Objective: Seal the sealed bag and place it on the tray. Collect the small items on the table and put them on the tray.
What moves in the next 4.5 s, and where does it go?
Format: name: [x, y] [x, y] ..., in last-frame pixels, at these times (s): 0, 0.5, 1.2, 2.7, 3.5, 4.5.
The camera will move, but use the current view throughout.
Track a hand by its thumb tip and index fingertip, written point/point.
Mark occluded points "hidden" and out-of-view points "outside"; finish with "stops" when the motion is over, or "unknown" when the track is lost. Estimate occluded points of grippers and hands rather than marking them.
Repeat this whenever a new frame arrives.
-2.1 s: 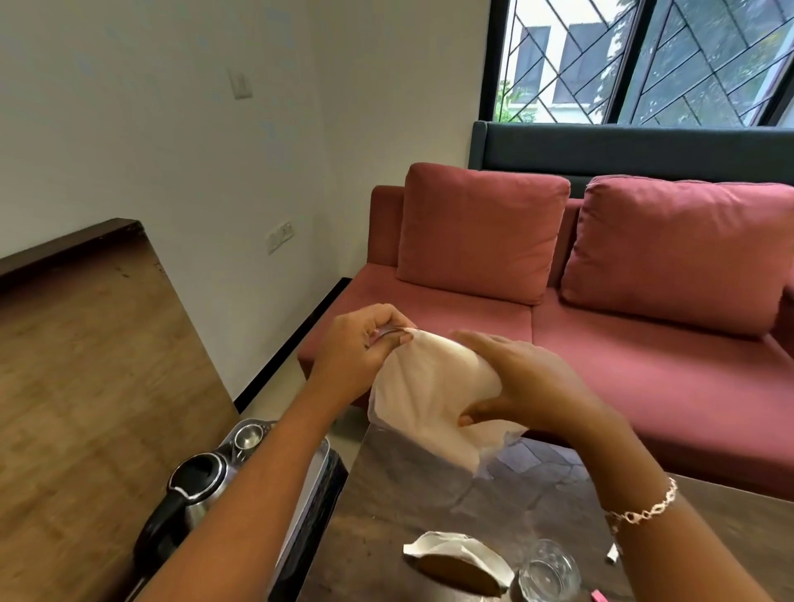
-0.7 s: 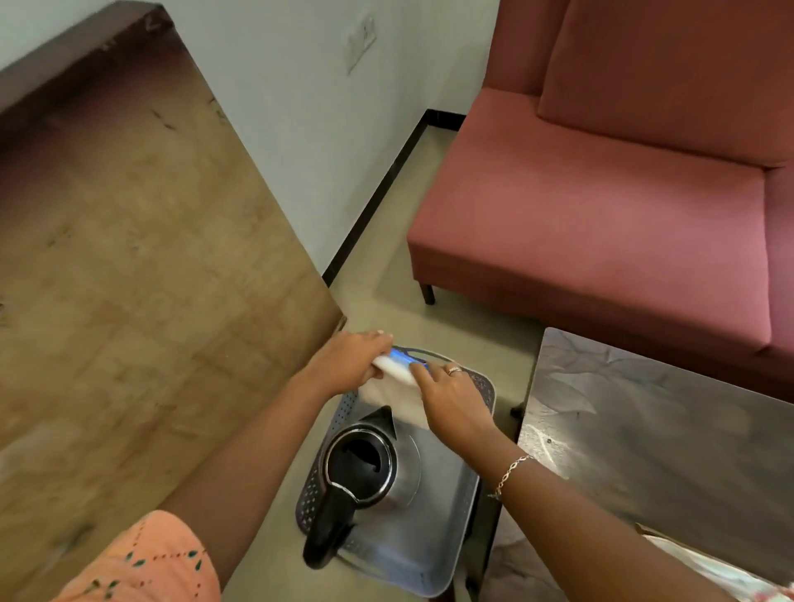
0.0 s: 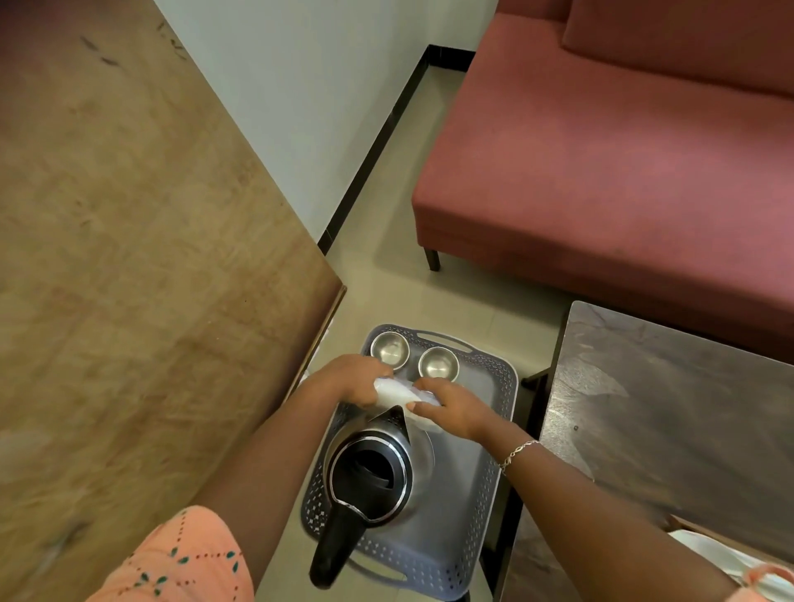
left hand: [371, 400]/[387, 384] [375, 411]/[386, 390] [373, 385]/[378, 379] outside outside outside
right hand: [408, 405]/[409, 388] [405, 421]/[410, 402] [406, 401]/[415, 392] outside outside outside

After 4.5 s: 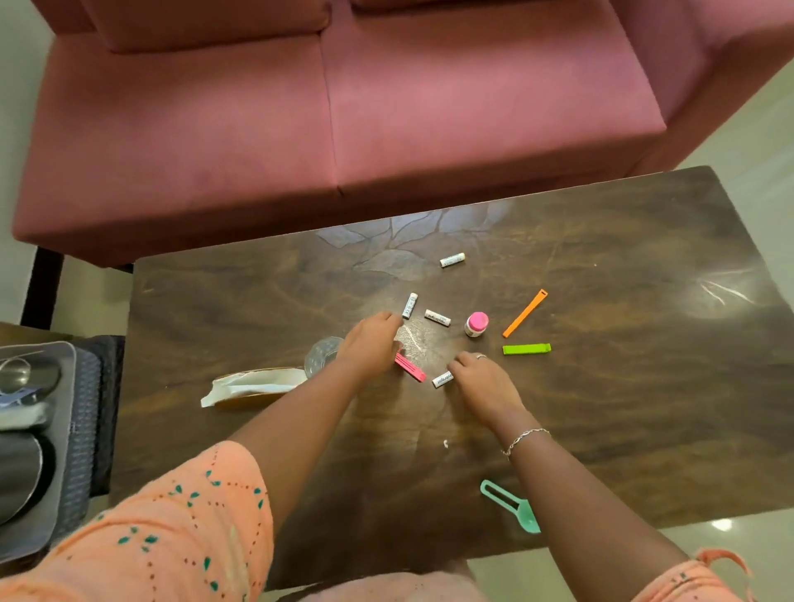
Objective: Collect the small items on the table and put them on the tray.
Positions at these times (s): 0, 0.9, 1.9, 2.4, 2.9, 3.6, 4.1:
white battery: [409, 305] hidden [163, 378] [1, 513] [31, 514] [69, 514] [63, 511]
white battery: [443, 379] [451, 369] [210, 351] [12, 460] [28, 498] [55, 507] [54, 500]
left hand: [397, 340]/[400, 318] [402, 302]/[405, 292] [165, 384]/[148, 369] [17, 509]/[7, 502] [39, 510]/[46, 510] [38, 517]/[56, 511] [47, 515]/[59, 502]
right hand: [465, 374]/[456, 370] [458, 365]/[460, 361] [207, 361]/[211, 361] [23, 457]/[37, 456] [45, 491]/[52, 482] [56, 488]/[66, 486] [53, 462]/[48, 457]

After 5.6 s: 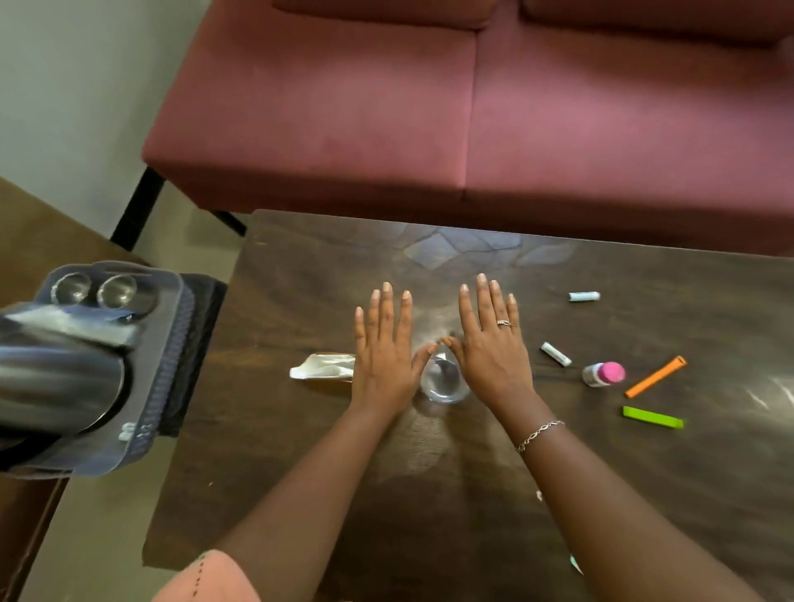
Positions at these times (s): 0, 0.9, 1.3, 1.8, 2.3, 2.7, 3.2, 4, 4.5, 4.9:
white battery: [556, 355] [567, 363] [552, 355] [528, 343] [285, 360] [114, 392] [133, 415] [125, 423] [132, 405] [132, 405]
white battery: [584, 297] [584, 297] [580, 317] [539, 291] [325, 310] [132, 362] [88, 376] [127, 414] [136, 396] [136, 396]
left hand: [434, 339]/[402, 291] [563, 342]/[565, 336] [562, 345]/[564, 343] [498, 336]/[514, 331] [256, 365]/[272, 349] [100, 402]/[108, 392] [124, 410]/[141, 398] [124, 439]/[134, 405] [129, 441]/[140, 408] [136, 419]/[127, 400]
right hand: [445, 331]/[468, 282] [588, 309]/[577, 292] [584, 308]/[580, 305] [540, 298]/[542, 289] [325, 317]/[329, 305] [147, 365]/[150, 354] [114, 373]/[108, 367] [134, 398]/[144, 397] [153, 362]/[138, 346] [168, 352]/[156, 315]

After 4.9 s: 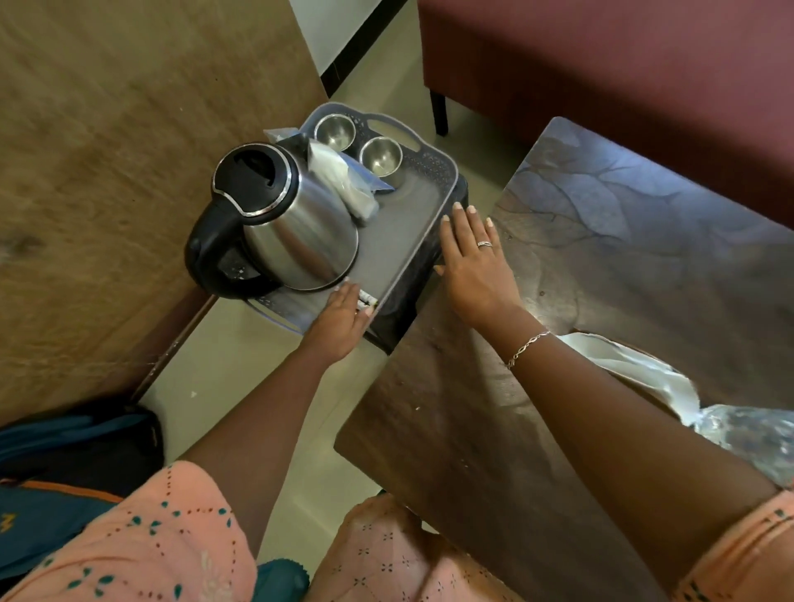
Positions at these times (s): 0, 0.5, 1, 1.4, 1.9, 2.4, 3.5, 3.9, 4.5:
pink bag clip: outside outside outside outside outside outside [552, 282] [379, 222] [398, 230]
green bag clip: outside outside outside outside outside outside [620, 314] [463, 255] [433, 226]
left hand: [368, 306]/[357, 280] [694, 353]/[685, 275] outside outside outside outside [557, 296]/[555, 276] [383, 233]/[376, 221] [398, 236]/[387, 224]
right hand: [448, 258]/[454, 211] [732, 335]/[789, 272] outside outside outside outside [612, 312]/[626, 284] [452, 253]/[469, 229] [424, 220]/[442, 202]

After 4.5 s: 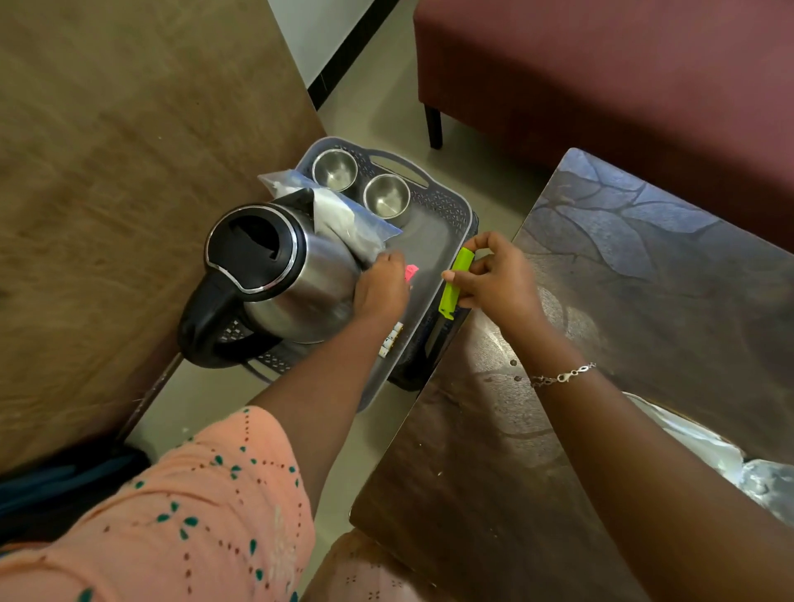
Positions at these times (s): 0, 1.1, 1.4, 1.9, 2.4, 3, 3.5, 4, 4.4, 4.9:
pink bag clip: [409, 273] [400, 291] stops
green bag clip: [455, 282] [426, 275] [398, 257] [418, 279] [414, 286] [410, 300] stops
left hand: [410, 280]/[396, 266] [434, 283]/[432, 261] [412, 256]/[398, 255] [418, 290]/[406, 277] [408, 284]/[398, 269] [400, 275]/[399, 261] [589, 347]/[571, 285] outside outside outside
right hand: [445, 275]/[464, 254] [435, 262]/[435, 274] [457, 278]/[463, 288] [458, 318]/[471, 313] [458, 316]/[469, 313] [479, 320]/[492, 307] [607, 377]/[647, 318] outside outside outside

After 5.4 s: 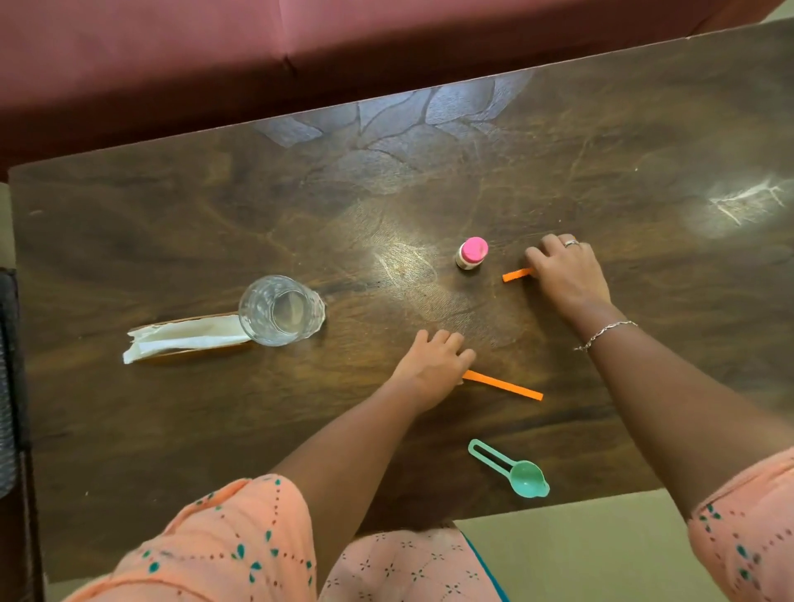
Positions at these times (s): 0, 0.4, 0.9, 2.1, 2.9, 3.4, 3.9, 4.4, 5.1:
long orange bag clip: [500, 384] [473, 371] [310, 350] hidden outside outside outside outside outside
long orange bag clip: [519, 274] [510, 271] [324, 312] outside outside outside outside outside outside
left hand: [458, 368]/[462, 351] [440, 358]/[443, 357] [275, 352]/[251, 358] outside outside outside outside outside outside
right hand: [545, 265]/[544, 265] [520, 287]/[525, 278] [346, 301]/[320, 284] outside outside outside outside outside outside

